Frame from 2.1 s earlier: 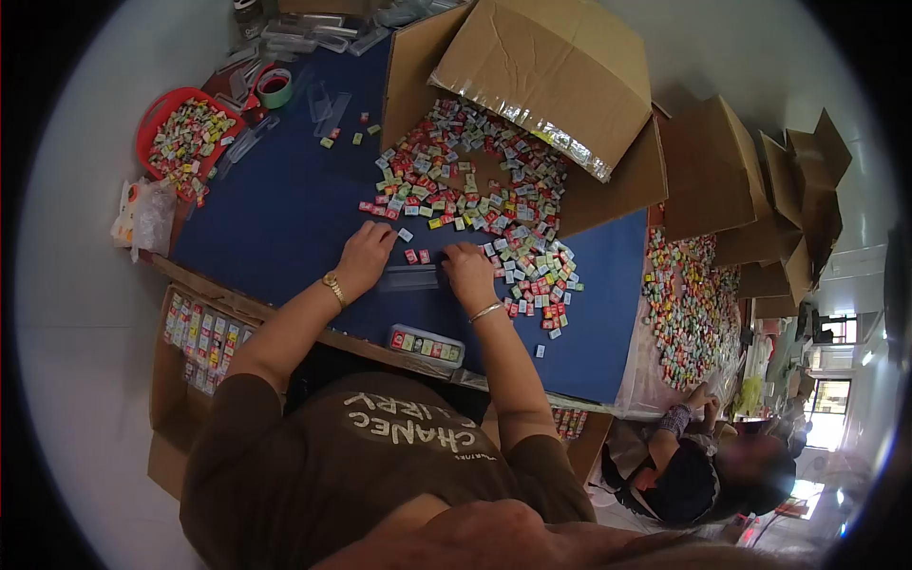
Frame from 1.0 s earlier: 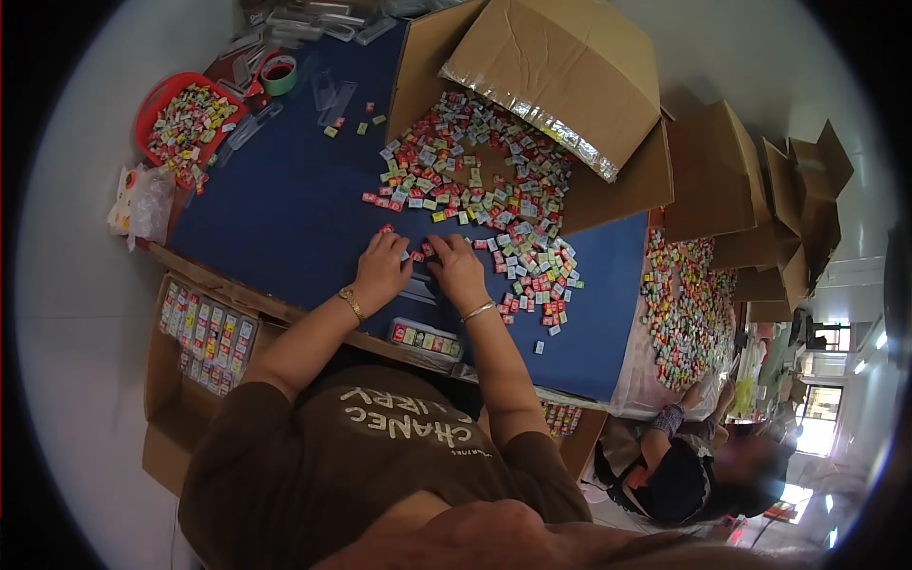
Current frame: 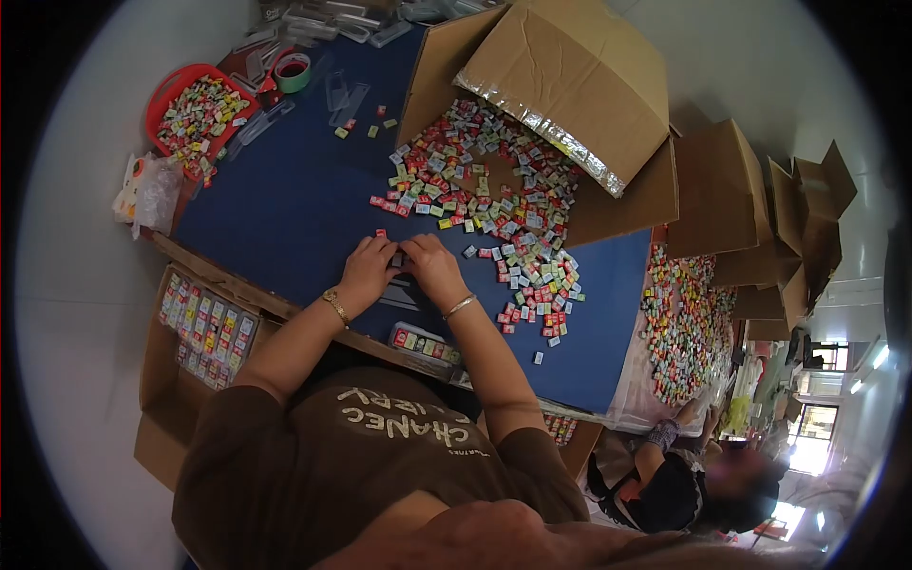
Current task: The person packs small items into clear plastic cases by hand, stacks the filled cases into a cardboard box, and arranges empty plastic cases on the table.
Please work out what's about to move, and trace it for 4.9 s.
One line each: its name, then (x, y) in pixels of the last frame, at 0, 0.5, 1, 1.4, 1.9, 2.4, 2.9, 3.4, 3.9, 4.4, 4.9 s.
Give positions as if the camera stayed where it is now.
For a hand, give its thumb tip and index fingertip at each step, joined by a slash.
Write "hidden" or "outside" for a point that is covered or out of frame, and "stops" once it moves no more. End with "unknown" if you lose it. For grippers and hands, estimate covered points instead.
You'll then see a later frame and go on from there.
row of small red and blue packets: (399, 256) (410, 258) (409, 259) (418, 259) (428, 262) (432, 262) (428, 263) (412, 259) (414, 261) (407, 292) (406, 307)
left hand: (392, 273)/(396, 246) (392, 258)/(394, 239) (389, 267)/(396, 249) (399, 269)/(409, 246) (418, 273)/(424, 248) (417, 271)/(425, 254) (409, 273)/(417, 253) (398, 272)/(406, 246) (383, 271)/(391, 243) (385, 296)/(393, 282) (376, 319)/(383, 301)
right hand: (408, 267)/(402, 248) (431, 265)/(433, 244) (429, 270)/(429, 252) (448, 269)/(446, 251) (478, 260)/(479, 245) (464, 272)/(465, 255) (485, 267)/(490, 252) (429, 267)/(430, 251) (445, 275)/(446, 252) (429, 302)/(427, 284) (431, 316)/(434, 305)

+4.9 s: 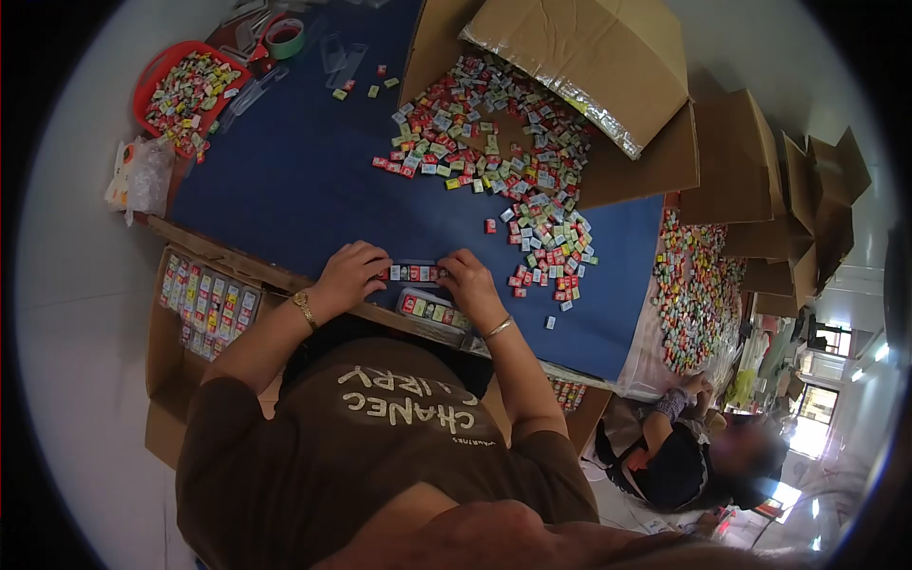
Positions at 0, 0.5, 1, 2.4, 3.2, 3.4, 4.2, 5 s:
clear plastic case: (413, 272) (414, 249) (432, 309) stops
clear plastic case: (346, 66) (346, 66) (346, 66) (351, 172) (405, 265) (411, 267) (421, 260) (421, 260)
row of small red and blue packets: (413, 272) (414, 249) (430, 308) (437, 310) stops
left hand: (382, 286)/(389, 266) (385, 259)/(394, 228) (403, 319)/(415, 289) (360, 216)/(362, 208) (395, 261)/(398, 253) (414, 248)/(415, 241) (440, 220)/(436, 206) (414, 199)/(421, 188)
right hand: (440, 280)/(443, 269) (442, 267)/(447, 249) (464, 332)/(469, 318) (481, 263)/(493, 254) (453, 226)/(460, 214) (457, 212)/(462, 201) (470, 229)/(481, 214) (478, 194)/(477, 185)

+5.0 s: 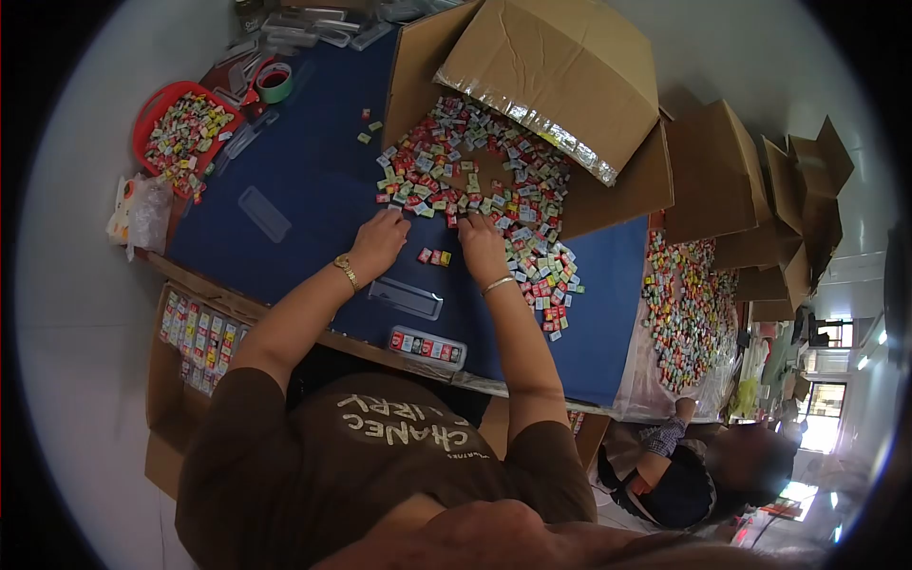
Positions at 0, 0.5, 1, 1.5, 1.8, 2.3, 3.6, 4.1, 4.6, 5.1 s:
row of small red and yellow packets: (435, 256) (435, 256) (430, 257) (417, 256) (409, 255) (421, 256) (418, 258) (420, 256) (404, 297) (399, 296)
left hand: (400, 240)/(406, 229) (419, 264)/(426, 251) (406, 264)/(410, 249) (387, 263)/(392, 241) (388, 264)/(394, 241) (395, 261)/(410, 244) (409, 270)/(414, 249) (402, 264)/(412, 247) (386, 300)/(392, 288) (380, 302)/(390, 280)
right hand: (462, 232)/(460, 224) (442, 262)/(443, 246) (461, 258)/(464, 240) (397, 250)/(398, 245) (434, 257)/(438, 246) (442, 268)/(443, 249) (428, 271)/(429, 247) (438, 269)/(433, 245) (428, 309)/(425, 292) (419, 301)/(421, 292)

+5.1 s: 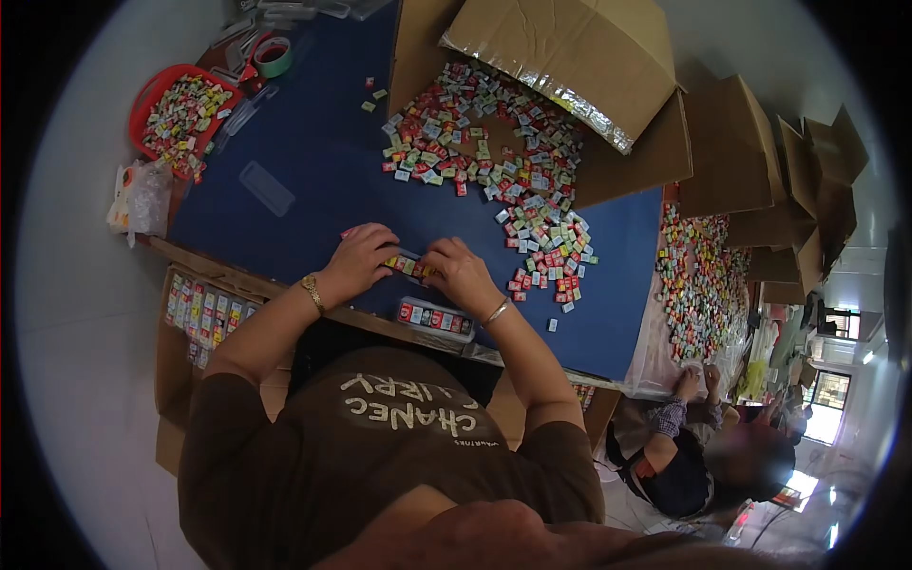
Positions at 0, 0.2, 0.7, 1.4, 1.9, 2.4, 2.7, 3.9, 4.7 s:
clear plastic case: (408, 266) (405, 263) (412, 255) (435, 320) stops
clear plastic case: (266, 188) (266, 188) (266, 188) (266, 188) (258, 175) (300, 217) (421, 262) (413, 271) (413, 271)
row of small red and yellow packets: (408, 266) (405, 261) (412, 254) (435, 319) stops
left hand: (388, 273)/(398, 250) (389, 275)/(399, 247) (389, 266)/(398, 237) (411, 331)/(422, 302) (272, 188)/(251, 168) (289, 233)/(287, 203) (408, 259)/(421, 239) (405, 218)/(410, 199) (392, 222)/(397, 203)
right hand: (428, 272)/(430, 262) (431, 283)/(429, 263) (440, 278)/(438, 251) (466, 340)/(467, 321) (455, 269)/(455, 258) (369, 231)/(365, 223) (464, 188)/(460, 174) (441, 223)/(437, 208) (447, 234)/(446, 214)

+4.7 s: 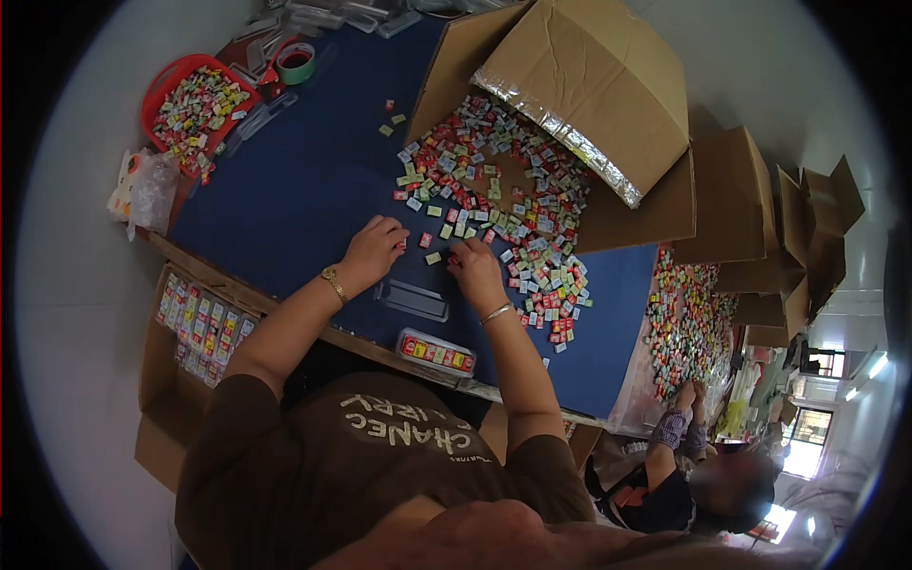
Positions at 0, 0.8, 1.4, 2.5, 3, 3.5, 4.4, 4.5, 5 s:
right hand: (452, 269)/(453, 249) (427, 269)/(435, 247) (447, 254)/(445, 243) (461, 271)/(461, 254) (473, 290)/(475, 273) (432, 254)/(434, 235) (425, 247)/(426, 238) (403, 245)/(408, 237) (486, 273)/(485, 264)

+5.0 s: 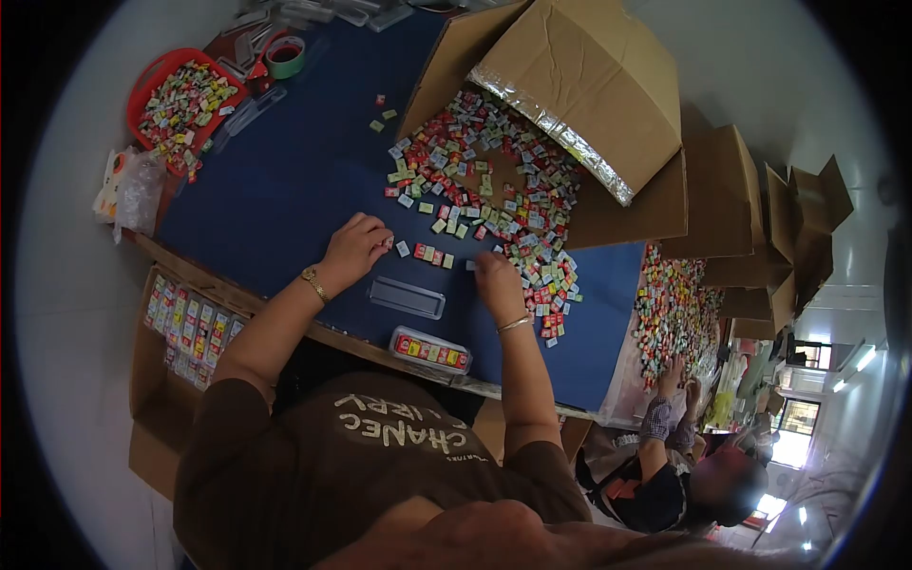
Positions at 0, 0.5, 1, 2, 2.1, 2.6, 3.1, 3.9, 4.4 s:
row of small red and green packets: (433, 255) (434, 256) (433, 254) (431, 254) (428, 255) (429, 259) (425, 259) (420, 260) (409, 299)
left hand: (383, 251)/(389, 237) (385, 259)/(391, 243) (375, 251)/(384, 237) (400, 261)/(418, 238) (402, 260)/(420, 238) (395, 259)/(407, 234) (391, 253)/(400, 237) (403, 267)/(417, 250) (386, 310)/(398, 292)
right hand: (478, 269)/(477, 260) (455, 276)/(468, 272) (446, 268)/(453, 251) (441, 269)/(443, 244) (441, 271)/(440, 247) (431, 268)/(436, 242) (415, 266)/(411, 233) (438, 275)/(437, 252) (429, 313)/(427, 290)

